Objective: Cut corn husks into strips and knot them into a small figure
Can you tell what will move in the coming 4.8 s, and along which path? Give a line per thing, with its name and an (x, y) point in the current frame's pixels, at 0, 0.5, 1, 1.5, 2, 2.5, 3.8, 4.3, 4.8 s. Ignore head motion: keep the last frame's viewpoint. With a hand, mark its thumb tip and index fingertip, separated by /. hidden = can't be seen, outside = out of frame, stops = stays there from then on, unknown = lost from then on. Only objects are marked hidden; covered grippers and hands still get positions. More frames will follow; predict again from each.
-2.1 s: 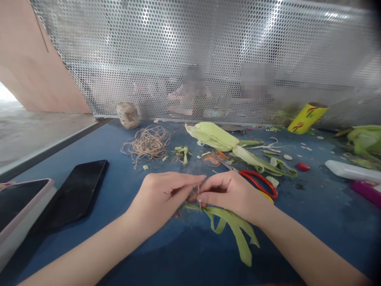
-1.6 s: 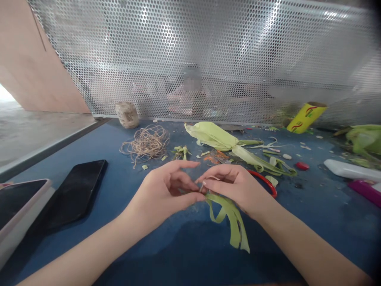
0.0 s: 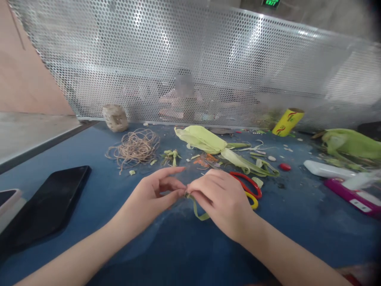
tied bundle of green corn husk strips: (195, 205) (190, 195) (188, 190) (179, 193) (177, 186) (194, 206) (188, 200) (185, 196) (185, 197)
scissors with red and yellow handles: (245, 187) (245, 187) (245, 187) (245, 187) (245, 187) (245, 187) hidden (218, 169) (208, 183)
left hand: (187, 190)/(185, 169) (189, 188)/(185, 172) (181, 182)/(177, 169) (176, 177)/(172, 164) (175, 181)/(180, 174) (174, 182)/(179, 175) (174, 180)/(174, 184) (170, 177)/(173, 180) (167, 174)/(167, 178)
right hand: (194, 189)/(190, 195) (195, 188)/(186, 191) (183, 201)/(179, 203) (177, 217)/(183, 223) (179, 197)/(174, 201) (185, 179)/(186, 178) unknown

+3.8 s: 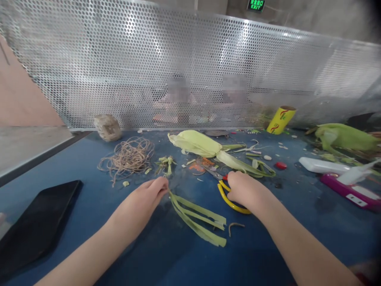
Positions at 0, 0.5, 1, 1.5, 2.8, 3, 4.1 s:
tied bundle of green corn husk strips: (183, 210) (180, 206) (180, 207) (175, 202) (164, 206) (165, 208) (174, 216)
scissors with red and yellow handles: hidden (212, 175) (203, 191) (197, 189) (185, 196) (186, 197) (207, 190)
left hand: (168, 191)/(169, 193) (164, 187)/(167, 190) (160, 184)/(162, 188) (155, 181)/(155, 183) (152, 186)/(159, 184) (154, 187)/(162, 188) (190, 175)/(191, 177)

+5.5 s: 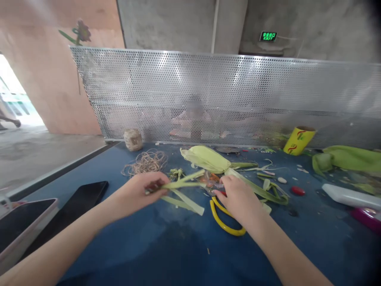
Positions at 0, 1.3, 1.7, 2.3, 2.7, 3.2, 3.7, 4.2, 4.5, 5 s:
tied bundle of green corn husk strips: (176, 188) (179, 209) (176, 207) (172, 195) (164, 189) (152, 176) (168, 191) (179, 205) (167, 193) (171, 200)
scissors with red and yellow handles: (220, 204) (213, 219) (213, 219) (211, 210) stops
left hand: (168, 192)/(171, 194) (185, 203)/(186, 214) (182, 198)/(184, 207) (175, 190)/(177, 191) (168, 182)/(169, 181) (156, 172)/(157, 173) (171, 185)/(173, 185) (179, 197)/(175, 194) (166, 183)/(162, 181) (168, 186)/(163, 192)
right hand: (216, 192)/(219, 190) (199, 182)/(194, 175) unknown

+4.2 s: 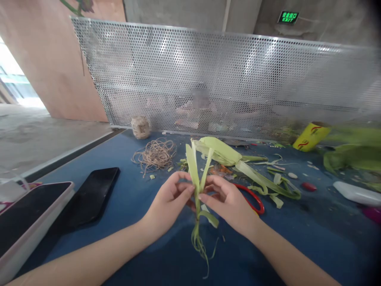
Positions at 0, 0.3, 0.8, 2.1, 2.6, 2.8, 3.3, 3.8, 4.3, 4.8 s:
tied bundle of green corn husk strips: (198, 193) (184, 180) (189, 188) (193, 191) (184, 199) (177, 210) (176, 211) (186, 192) (190, 193) (181, 206)
left hand: (198, 185)/(193, 183) (183, 171)/(178, 169) (186, 174)/(181, 179) (194, 179)/(190, 183) (184, 174)/(185, 192) (188, 177)/(179, 201) (198, 177)/(178, 197) (190, 173)/(197, 186) (198, 184)/(198, 199) (199, 202)/(185, 212)
right hand: (199, 197)/(198, 190) (208, 188)/(210, 207) (187, 211)/(180, 212) (195, 202)/(190, 179) (190, 212)/(186, 180) (187, 216)/(174, 188) (188, 213)/(170, 194) unknown

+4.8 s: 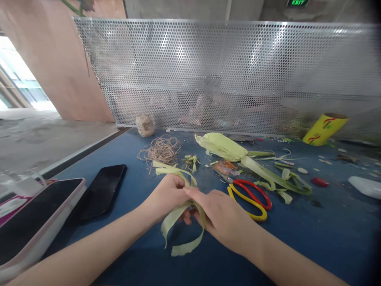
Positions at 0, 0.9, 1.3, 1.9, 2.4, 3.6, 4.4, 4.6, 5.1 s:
tied bundle of green corn husk strips: (188, 200) (195, 192) (196, 186) (205, 186) (203, 185) (197, 177) (204, 192) (203, 191) (199, 184)
left hand: (205, 196)/(191, 206) (198, 173)/(194, 158) (190, 165)/(188, 177) (209, 186)/(209, 177) (214, 195)/(214, 197) (199, 186)/(206, 179) (196, 195)/(204, 204) (195, 192)/(202, 200) (211, 194)/(208, 190)
right hand: (198, 211)/(184, 192) (199, 197)/(198, 188) (200, 193)/(203, 185) (204, 193)/(211, 179) (202, 202)/(200, 166) (211, 194)/(203, 172) (216, 189)/(209, 185) (221, 189)/(218, 187) (236, 172)/(236, 179)

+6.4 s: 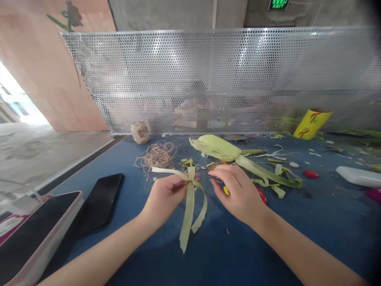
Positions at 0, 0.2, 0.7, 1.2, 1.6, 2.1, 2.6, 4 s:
tied bundle of green corn husk strips: (191, 182) (193, 185) (195, 189) (198, 187) (200, 184) (200, 184) (201, 184) (195, 184)
left hand: (196, 185)/(200, 180) (194, 186)/(198, 184) (194, 189)/(198, 196) (202, 192)/(201, 189) (204, 192)/(203, 184) (205, 191)/(203, 187) (202, 186)/(200, 182) (198, 188)/(196, 176)
right hand: (216, 180)/(209, 176) (208, 194)/(200, 191) (203, 203)/(194, 202) (202, 191)/(199, 192) (207, 178)/(200, 189) (203, 183)/(203, 184) (204, 178)/(207, 183) (222, 207)/(209, 212)

